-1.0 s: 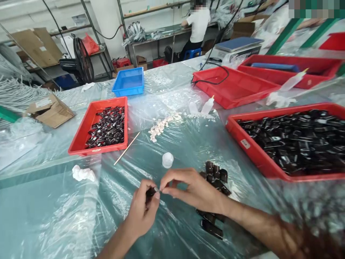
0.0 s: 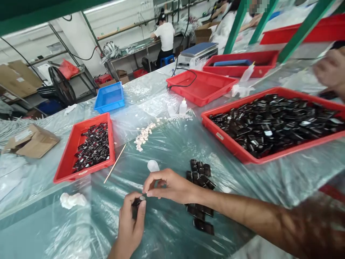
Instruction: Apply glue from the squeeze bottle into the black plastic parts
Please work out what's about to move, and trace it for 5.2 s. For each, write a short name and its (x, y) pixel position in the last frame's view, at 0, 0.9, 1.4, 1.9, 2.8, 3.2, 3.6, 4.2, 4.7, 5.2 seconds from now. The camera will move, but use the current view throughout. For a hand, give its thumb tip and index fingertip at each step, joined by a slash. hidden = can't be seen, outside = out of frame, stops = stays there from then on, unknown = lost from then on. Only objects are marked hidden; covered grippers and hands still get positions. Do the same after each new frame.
translucent glue squeeze bottle: (153, 166) (153, 166) (153, 166) (153, 166) (153, 166) (153, 166) (153, 166) (153, 166) (153, 166) (154, 185)
black plastic part: (136, 204) (141, 209) (141, 215) (140, 219) (77, 152) hidden hidden hidden hidden hidden
black plastic part: (185, 187) (185, 187) (185, 187) (185, 187) (185, 187) (185, 187) (185, 185) (165, 200) (139, 190) (137, 188)
small white insert: (143, 197) (147, 205) (147, 210) (146, 217) hidden hidden hidden hidden hidden hidden
left hand: (142, 204)/(142, 199) (145, 210)/(148, 208) (145, 217)/(148, 211) (145, 222)/(145, 215) (86, 150)/(80, 149) (102, 178)/(107, 181) (177, 194)/(188, 188) (166, 204)/(169, 202) (140, 192)/(143, 187) (134, 190)/(138, 186)
right hand: (143, 197)/(147, 196) (145, 210)/(149, 207) (143, 220)/(151, 205) (150, 237)/(157, 220) (170, 133)/(178, 137) (173, 133)/(177, 135) (172, 134)/(178, 136) (170, 135)/(177, 138) (162, 176)/(155, 164) (156, 191)/(144, 182)

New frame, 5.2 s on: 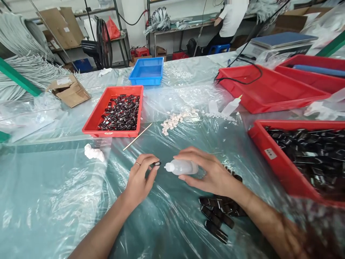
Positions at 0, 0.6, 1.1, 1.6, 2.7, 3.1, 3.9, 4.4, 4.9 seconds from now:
translucent glue squeeze bottle: (182, 168) (184, 166) (184, 167) (185, 168) (187, 172) (187, 173) (188, 144) (182, 157) (183, 170)
black plastic part: (156, 164) (158, 167) (157, 168) (158, 169) (161, 169) (161, 170) (157, 168) (155, 164) (153, 167)
left hand: (155, 165)/(161, 163) (157, 167)/(163, 164) (157, 168)/(164, 165) (158, 169)/(164, 166) (160, 170)/(166, 168) (159, 170)/(166, 169) (156, 171)/(166, 166) (158, 167)/(159, 162) (157, 168)/(161, 166)
right hand: (179, 175)/(173, 161) (179, 172)/(176, 161) (179, 174)/(174, 161) (180, 175)/(174, 163) (185, 176)/(180, 169) (185, 176)/(180, 169) (184, 148)/(185, 139) (180, 162)/(179, 149) (181, 174)/(172, 164)

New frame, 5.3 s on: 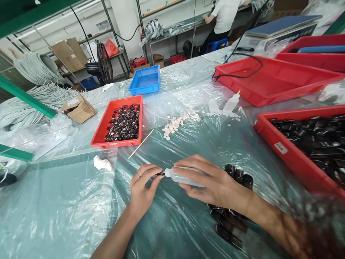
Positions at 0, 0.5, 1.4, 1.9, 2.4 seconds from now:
translucent glue squeeze bottle: (185, 176) (187, 176) (196, 165) (180, 160) (180, 160)
right hand: (183, 180)/(171, 172) (186, 179)/(176, 168) (191, 169)/(186, 153) (186, 156)/(183, 147) (168, 111)/(170, 102)

